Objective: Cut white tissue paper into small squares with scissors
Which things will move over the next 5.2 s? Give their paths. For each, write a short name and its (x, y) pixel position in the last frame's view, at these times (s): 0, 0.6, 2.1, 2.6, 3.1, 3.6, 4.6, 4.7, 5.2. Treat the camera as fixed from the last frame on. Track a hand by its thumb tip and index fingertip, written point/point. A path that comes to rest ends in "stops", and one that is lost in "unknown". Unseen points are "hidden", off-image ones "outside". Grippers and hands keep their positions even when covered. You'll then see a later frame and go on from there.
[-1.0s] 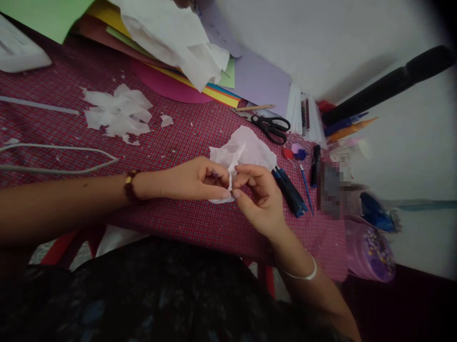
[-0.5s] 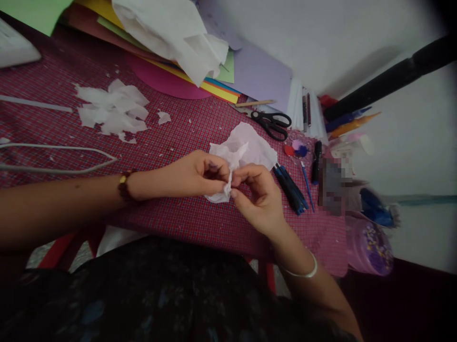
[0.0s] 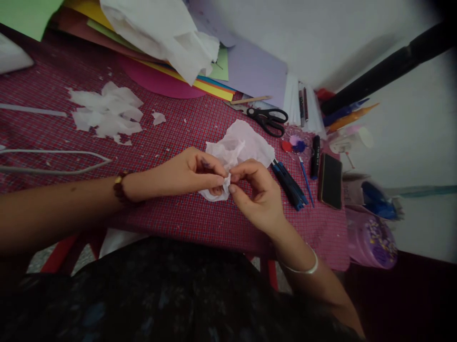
white tissue paper sheet: (222, 168) (223, 168) (240, 156) (237, 146) (230, 142) (231, 148) (223, 150) (225, 156) (241, 196)
left hand: (228, 185)/(228, 190) (225, 175)/(224, 182) unknown
right hand: (231, 186)/(230, 176) (239, 175)/(242, 178) (238, 169)/(243, 162) (256, 164)/(258, 149) (257, 164)/(258, 147) (241, 163)/(243, 156) (257, 158)/(260, 141) (260, 157)/(271, 132) (237, 179)/(241, 184)

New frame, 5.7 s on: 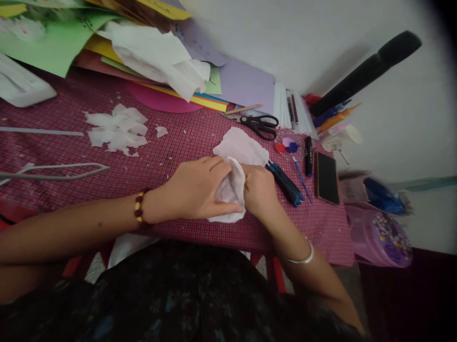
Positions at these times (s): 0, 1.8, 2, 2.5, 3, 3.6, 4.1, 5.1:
white tissue paper sheet: (231, 191) (243, 161) (235, 164) (236, 146) (228, 148) (204, 133) (219, 166) (218, 165)
right hand: (235, 178)/(231, 182) (273, 147)/(272, 168) (262, 157)/(258, 168) (286, 143)/(275, 152) (269, 149)/(267, 161) (229, 165)/(230, 148) (237, 158)/(229, 160) (241, 169)/(235, 159)

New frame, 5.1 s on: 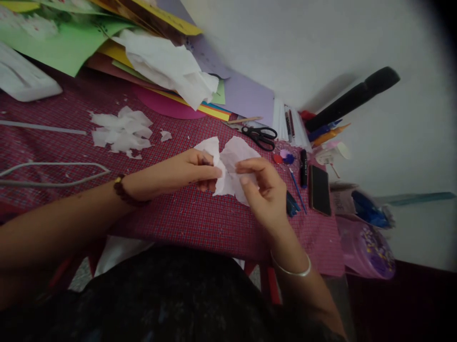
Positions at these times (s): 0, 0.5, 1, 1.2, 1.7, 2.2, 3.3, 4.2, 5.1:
white tissue paper sheet: (223, 173) (215, 163) (214, 161) (221, 166) (221, 180) (214, 159) (230, 155) (228, 154) (222, 153)
left hand: (223, 176)/(215, 186) (222, 185)/(220, 191) (225, 174)/(221, 189) (220, 165)/(224, 168) (210, 173)/(210, 181) (219, 169)/(214, 175) (226, 184)/(222, 188) (223, 186)/(223, 193) (225, 189)/(226, 195)
right hand: (244, 178)/(239, 168) (229, 185)/(221, 178) (223, 194)/(224, 173) (232, 181)/(232, 187) (229, 183)/(230, 186) (234, 179)/(234, 181) (223, 188)/(224, 191) (229, 186)/(231, 188) (227, 185)/(231, 187)

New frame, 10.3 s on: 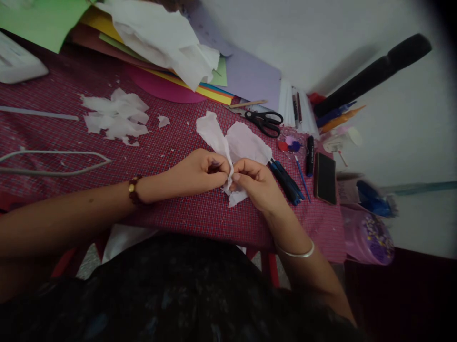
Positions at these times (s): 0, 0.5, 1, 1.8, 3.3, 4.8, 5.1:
white tissue paper sheet: (218, 142) (216, 144) (217, 142) (217, 143) (224, 153) (229, 157) (226, 153)
left hand: (225, 179)/(227, 185) (226, 180)/(227, 184) (225, 180)/(226, 185) (226, 180)/(226, 186) (220, 176)/(218, 183) (229, 164)/(219, 178) (231, 175)/(214, 184)
right hand: (229, 175)/(231, 178) (230, 177)/(234, 180) (229, 179)/(233, 180) (229, 178)/(233, 180) (242, 172)/(245, 175) (237, 168)/(240, 169) (232, 172)/(237, 174)

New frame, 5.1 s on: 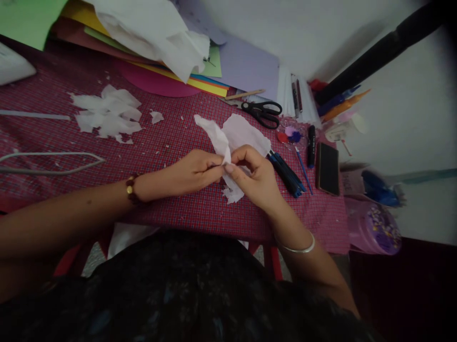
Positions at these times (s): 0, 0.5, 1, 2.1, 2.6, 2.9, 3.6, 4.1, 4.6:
white tissue paper sheet: (221, 146) (223, 151) (228, 155) (225, 139) (242, 155) (242, 157) (231, 168) (230, 170) (229, 194)
left hand: (227, 169)/(209, 179) (226, 173)/(211, 184) (227, 180)/(215, 181) (231, 201)/(241, 168) (223, 177)/(227, 179) (228, 187)/(224, 195) (226, 206)/(221, 206) (224, 183)/(233, 192) (232, 177)/(226, 180)
right hand: (227, 166)/(233, 168) (233, 162)/(235, 155) (237, 162)/(236, 166) (232, 151)/(228, 160) (242, 144)/(229, 150) (249, 140)/(245, 144) (239, 149)/(242, 156) (240, 156)/(245, 164) (229, 163)/(238, 171)

